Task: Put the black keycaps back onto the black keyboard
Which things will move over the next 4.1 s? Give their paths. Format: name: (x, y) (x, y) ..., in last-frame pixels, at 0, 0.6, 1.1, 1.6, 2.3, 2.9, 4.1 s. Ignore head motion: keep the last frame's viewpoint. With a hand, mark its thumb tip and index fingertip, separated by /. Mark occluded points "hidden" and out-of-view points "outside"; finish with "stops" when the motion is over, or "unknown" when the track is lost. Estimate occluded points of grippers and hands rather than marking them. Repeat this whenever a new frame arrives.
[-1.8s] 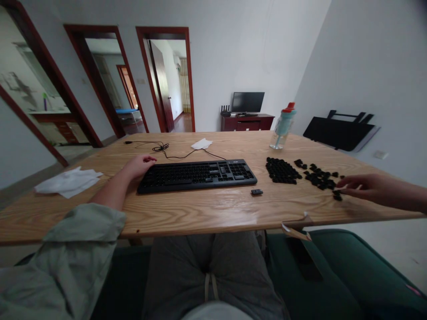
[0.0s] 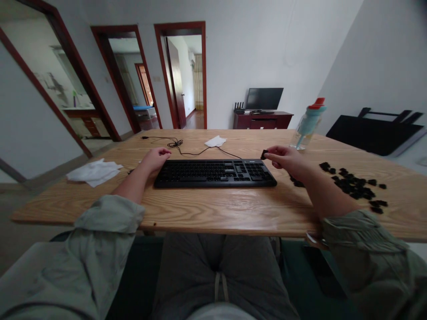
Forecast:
long black keycap: (264, 155) (263, 158) (264, 159) (265, 162) (270, 175) (266, 173) (265, 161)
left hand: (169, 154)/(171, 154) (169, 154)/(170, 154) (169, 154)/(171, 154) (170, 154)/(170, 155) (170, 155)/(170, 156) (171, 154)/(172, 155) (179, 152)/(172, 152)
right hand: (262, 155)/(265, 155) (259, 162)/(259, 157) (260, 162)/(263, 160) (263, 163)/(260, 161) (270, 178)/(268, 176) (267, 178)/(264, 172) (253, 154)/(253, 151)

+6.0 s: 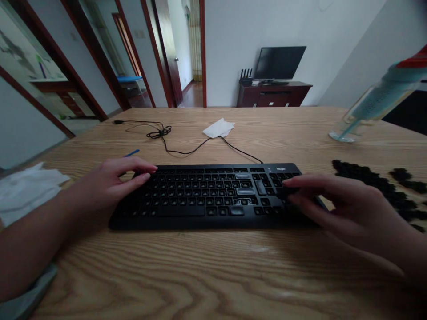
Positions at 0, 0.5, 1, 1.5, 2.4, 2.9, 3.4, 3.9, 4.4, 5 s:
long black keycap: (286, 192) (317, 201) (317, 200) (319, 204) (320, 206) (317, 205) (320, 206) (316, 206) stops
right hand: (293, 202)/(282, 188) (325, 206)/(319, 205) (323, 204)/(314, 198) (325, 217)/(315, 205) (337, 220)/(314, 208) (334, 216)/(317, 203) (338, 214)/(320, 201) (334, 217)/(317, 206) (332, 220)/(316, 207) (332, 220)/(315, 207)

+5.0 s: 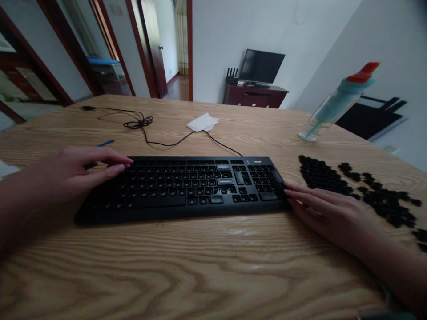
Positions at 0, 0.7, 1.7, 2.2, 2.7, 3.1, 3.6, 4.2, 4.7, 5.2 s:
wide black keycap: hidden hidden hidden hidden (419, 244) (419, 244) (419, 244) (419, 244) (419, 235) (353, 243)
black keycap: hidden hidden hidden hidden hidden hidden hidden outside outside (379, 255)
left hand: (122, 169)/(126, 165) (124, 169)/(128, 164) (125, 166)/(131, 162) (118, 157)/(124, 153) (122, 157)/(126, 153) (114, 160)/(117, 155) (112, 161)/(115, 157) (112, 161)/(113, 156) (111, 157)/(112, 152) (103, 144)/(106, 139)
right hand: (295, 205)/(283, 194) (296, 209)/(280, 193) (296, 202)/(285, 192) (317, 181)/(307, 173) unknown

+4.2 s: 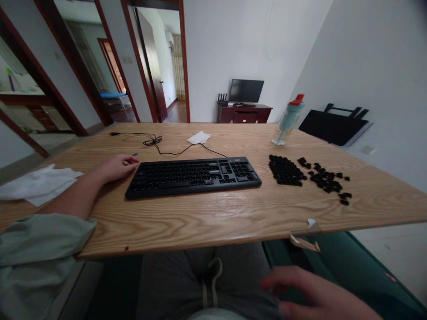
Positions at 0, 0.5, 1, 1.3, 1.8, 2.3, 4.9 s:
wide black keycap: (344, 202) (345, 197) (300, 204) (227, 208) (200, 205) hidden hidden
black keycap: (342, 196) (350, 194) (307, 204) (274, 192) (214, 170) (217, 169) hidden
left hand: (140, 165)/(139, 164) (140, 163)/(138, 161) (137, 154)/(137, 151) (179, 155)/(184, 147) (197, 200)/(203, 199) (200, 189)/(204, 189) (207, 199)/(208, 201)
right hand: (286, 301)/(266, 281) (343, 198)/(342, 196) (306, 210)/(296, 205) (232, 213)/(225, 212) (215, 178)/(210, 177) (217, 166)/(213, 169) (301, 186)/(301, 185)

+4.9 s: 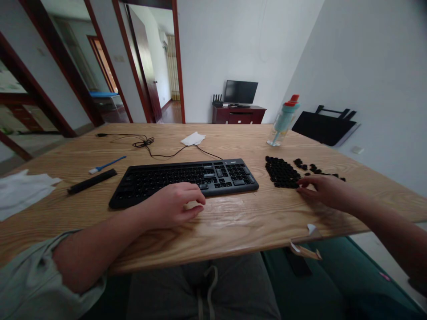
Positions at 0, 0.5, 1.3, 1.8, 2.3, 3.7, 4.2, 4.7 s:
small black keycap: hidden hidden hidden hidden hidden hidden (281, 159) (255, 145)
left hand: (202, 207)/(202, 209) (202, 207)/(203, 209) (202, 207)/(202, 210) (202, 207)/(202, 210) (202, 206)/(202, 210) (199, 204)/(199, 208) (198, 202)/(199, 205) (199, 188)/(204, 183)

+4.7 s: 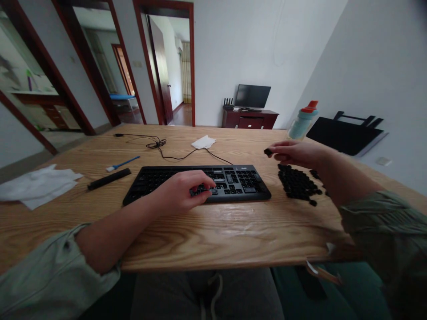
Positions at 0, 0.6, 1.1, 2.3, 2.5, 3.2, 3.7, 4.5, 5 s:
small black keycap: (268, 152) (218, 183) (175, 160) (141, 171) (143, 173) hidden hidden hidden hidden
left hand: (210, 193)/(214, 188) (216, 187)/(222, 181) (176, 166)/(174, 161) (143, 172)/(142, 172) (143, 176)/(143, 176) (204, 194)/(204, 193) (201, 195)/(204, 193) (201, 195)/(205, 195) (201, 196)/(205, 197)
right hand: (268, 151)/(269, 158) (216, 179)/(221, 186) (232, 165)/(229, 156) (223, 179)/(220, 174) (223, 180)/(220, 175) (224, 181)/(219, 177) (212, 194)/(204, 190) (212, 195)/(205, 196) (211, 195)/(205, 196)

